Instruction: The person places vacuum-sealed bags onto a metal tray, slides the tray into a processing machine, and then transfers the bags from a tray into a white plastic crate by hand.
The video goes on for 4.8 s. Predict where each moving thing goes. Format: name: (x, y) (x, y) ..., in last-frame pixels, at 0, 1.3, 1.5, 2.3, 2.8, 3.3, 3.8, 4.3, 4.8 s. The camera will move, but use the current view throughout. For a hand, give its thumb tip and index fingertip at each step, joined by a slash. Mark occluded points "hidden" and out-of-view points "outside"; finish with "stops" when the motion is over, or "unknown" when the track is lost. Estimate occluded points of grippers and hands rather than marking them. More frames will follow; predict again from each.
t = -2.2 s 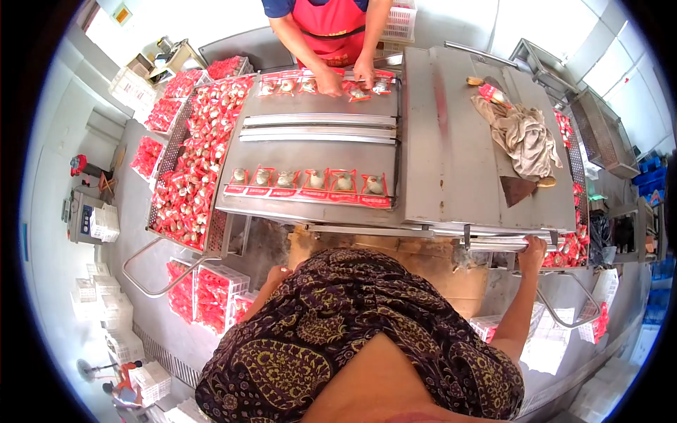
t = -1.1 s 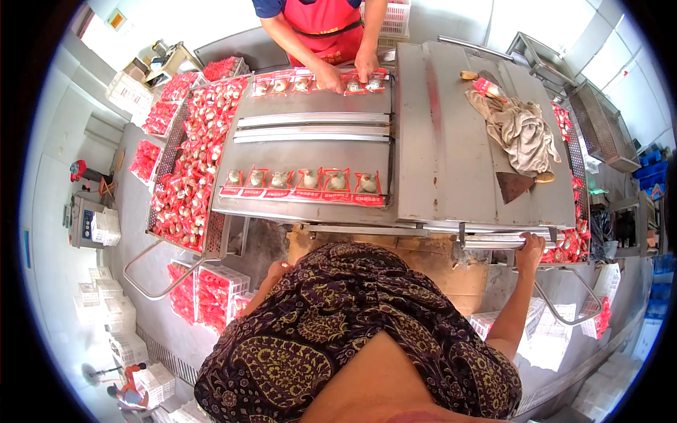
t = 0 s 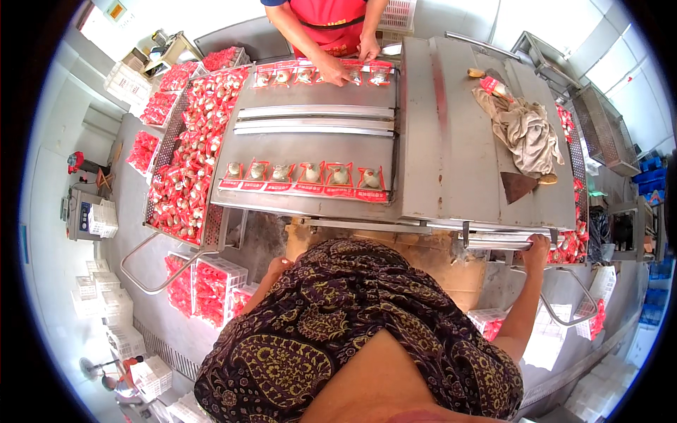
steel vacuum sealer lid: (489, 135) (487, 133) (487, 131) (485, 124) (452, 106) (376, 95) (326, 112) (326, 133) (337, 112)
left hand: (293, 263)/(288, 265) (285, 276)/(281, 276) (283, 278)/(279, 278) (280, 277)/(277, 277) (287, 269)/(284, 269) (295, 260)/(297, 258) (257, 208)/(256, 203) (284, 204)/(285, 190) (375, 209)/(378, 196)
right hand: (531, 246)/(531, 241) (538, 245)/(538, 241) (539, 245)/(539, 242) (540, 243)/(541, 240) (531, 241)/(532, 239) (476, 242)/(480, 237) (353, 235)/(355, 229) (326, 243)/(329, 235) (517, 207)/(538, 196)

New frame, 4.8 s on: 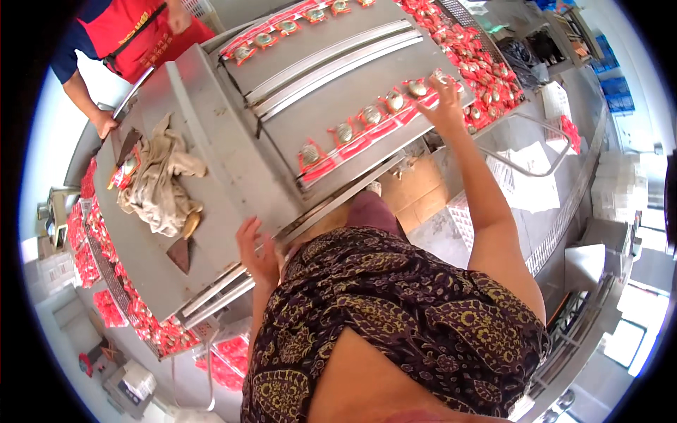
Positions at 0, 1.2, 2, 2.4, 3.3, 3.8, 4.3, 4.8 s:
bunch of vacuum-sealed red egg packets: (376, 122) (357, 100) (409, 46) (467, 48) (458, 49) hidden hidden hidden
left hand: (263, 236)/(255, 223) (365, 109)/(343, 98) (422, 57)/(407, 34) (474, 51)/(468, 40) (459, 44)/(449, 42) (447, 45)/(450, 36) (470, 49)/(472, 46) (471, 63)/(470, 64)
right hand: (413, 107)/(429, 79) (366, 92)/(351, 71) (421, 46)/(416, 24) (472, 52)/(471, 39) (475, 42)/(479, 45) (458, 47)/(462, 39) (483, 103)/(486, 97) (502, 236)/(507, 237)

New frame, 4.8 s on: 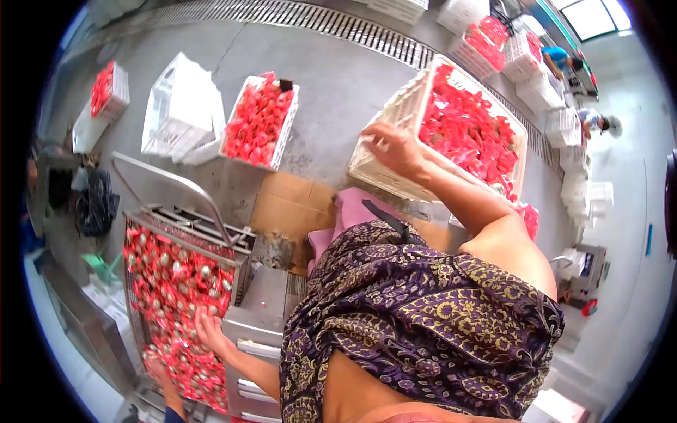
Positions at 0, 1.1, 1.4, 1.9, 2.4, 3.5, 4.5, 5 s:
bunch of loose red egg packets: hidden (436, 123) (426, 114) (420, 120) (458, 101) (403, 311) (375, 387) (349, 381)
left hand: (201, 316)/(198, 308) (299, 207)/(288, 202) (296, 218)/(288, 213) (292, 235)/(284, 230) (371, 152)/(364, 148) (360, 336)/(341, 296) (357, 375)/(352, 378) (316, 310)/(304, 308)
right hand: (370, 145)/(367, 137) (439, 132)/(437, 124) (432, 126)/(429, 100) (422, 130)/(418, 114) (459, 104)/(462, 99) (365, 298)/(365, 307) (378, 360)/(363, 374) (281, 99)/(281, 101)

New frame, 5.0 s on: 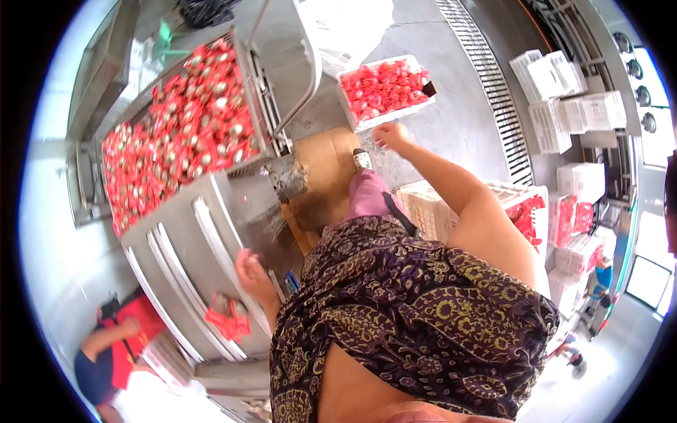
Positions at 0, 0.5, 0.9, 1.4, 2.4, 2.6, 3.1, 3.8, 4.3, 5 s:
bunch of loose red egg packets: (227, 317) (227, 317) (227, 317) (227, 317) (227, 317) (227, 317) (227, 317) (227, 317) (227, 317) (197, 311)
smartphone: (428, 89) (428, 89) (428, 84) (358, 77) (313, 94) (317, 86) (391, 67) (428, 78) (428, 83) hidden
left hand: (250, 264)/(247, 256) (310, 230)/(308, 228) (314, 196)/(312, 197) (321, 65)/(366, 80) (267, 80)/(336, 69) (271, 72)/(339, 66) (349, 57)/(369, 76) (357, 139)/(359, 153) (348, 140)/(346, 146) (188, 288)/(177, 290)
right hand: (375, 136)/(374, 137) (430, 103)/(438, 102) (437, 84)/(439, 84) (368, 49)/(359, 54) (310, 22)/(308, 49) (315, 20)/(314, 46) (411, 48)/(406, 50) (434, 79)/(434, 78) (429, 113)/(432, 112) (248, 188)/(244, 189)

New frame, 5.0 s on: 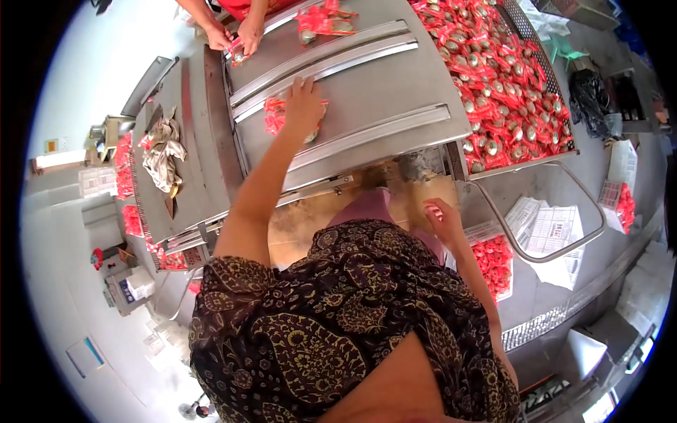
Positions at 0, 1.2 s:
left hand: (321, 109)/(318, 93) (378, 97)/(379, 97)
right hand: (429, 213)/(428, 206) (410, 97)/(408, 89)

